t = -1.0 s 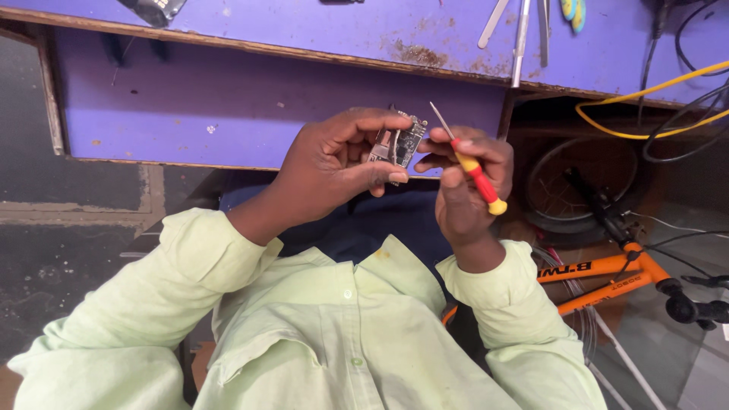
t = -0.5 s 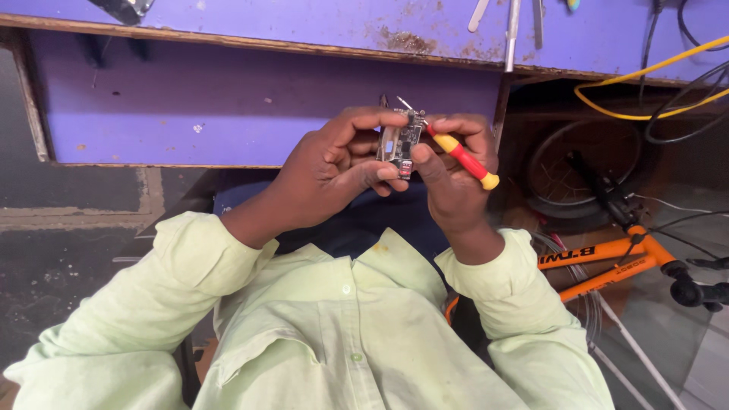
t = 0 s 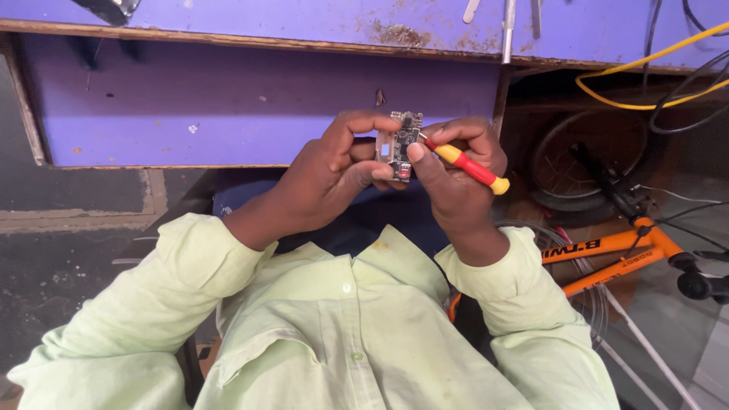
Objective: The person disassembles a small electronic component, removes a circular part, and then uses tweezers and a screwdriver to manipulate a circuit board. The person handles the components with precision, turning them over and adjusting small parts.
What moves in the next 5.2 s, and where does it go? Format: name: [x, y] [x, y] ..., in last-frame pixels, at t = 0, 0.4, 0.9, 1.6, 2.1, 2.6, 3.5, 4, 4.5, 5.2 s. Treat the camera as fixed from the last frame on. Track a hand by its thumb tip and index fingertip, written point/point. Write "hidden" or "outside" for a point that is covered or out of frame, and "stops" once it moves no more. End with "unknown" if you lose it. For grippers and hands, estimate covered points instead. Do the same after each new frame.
small black circuit board: [402, 145] [399, 140] [401, 143] [411, 137] [419, 130] [410, 129] [404, 147] [402, 148] [402, 151] [398, 154]
red and yellow screwdriver: [465, 163] [461, 168] [470, 167] [475, 163] [484, 161] [465, 165] [467, 186] [466, 186] [465, 189] [460, 190]
small metal shield with blue patch: [384, 147] [374, 147] [366, 143] outside stops
left hand: [383, 167]/[392, 123] [388, 168]/[371, 119] [366, 159]/[355, 110] [257, 2]/outside [368, 148]/[338, 96] [407, 181]/[381, 142] [394, 187]/[362, 130] [391, 190]/[353, 133] [390, 189]/[355, 135] [386, 191]/[354, 141]
right hand: [417, 150]/[440, 138] [413, 150]/[435, 144] [423, 150]/[445, 143] [434, 147]/[453, 139] [445, 139]/[463, 131] [422, 149]/[442, 139] [438, 167]/[449, 153] [433, 169]/[448, 156] [432, 175]/[446, 161] [427, 178]/[441, 166]

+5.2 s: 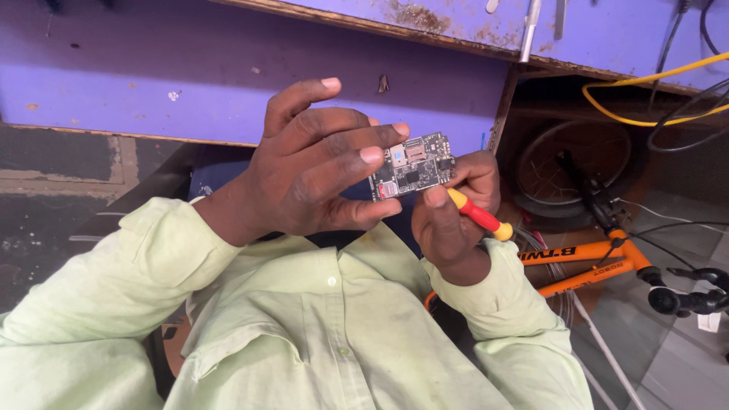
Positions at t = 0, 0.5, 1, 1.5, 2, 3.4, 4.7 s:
small black circuit board: [412, 165] [414, 167] [414, 164] [413, 156] [415, 152] [386, 68] outside
red and yellow screwdriver: [470, 208] [469, 208] [474, 210] [469, 206] [459, 203] [516, 93] outside
left hand: [396, 207]/[374, 155] [394, 210]/[378, 164] [400, 206]/[380, 158] [406, 201]/[379, 149] [403, 197]/[376, 144] [384, 114]/[356, 48] [381, 42]/outside
right hand: [438, 192]/[452, 179] [436, 191]/[451, 178] [441, 189]/[452, 178] [445, 195]/[456, 167] [480, 213]/[461, 166] [486, 111]/[510, 89] [503, 39]/[575, 1]

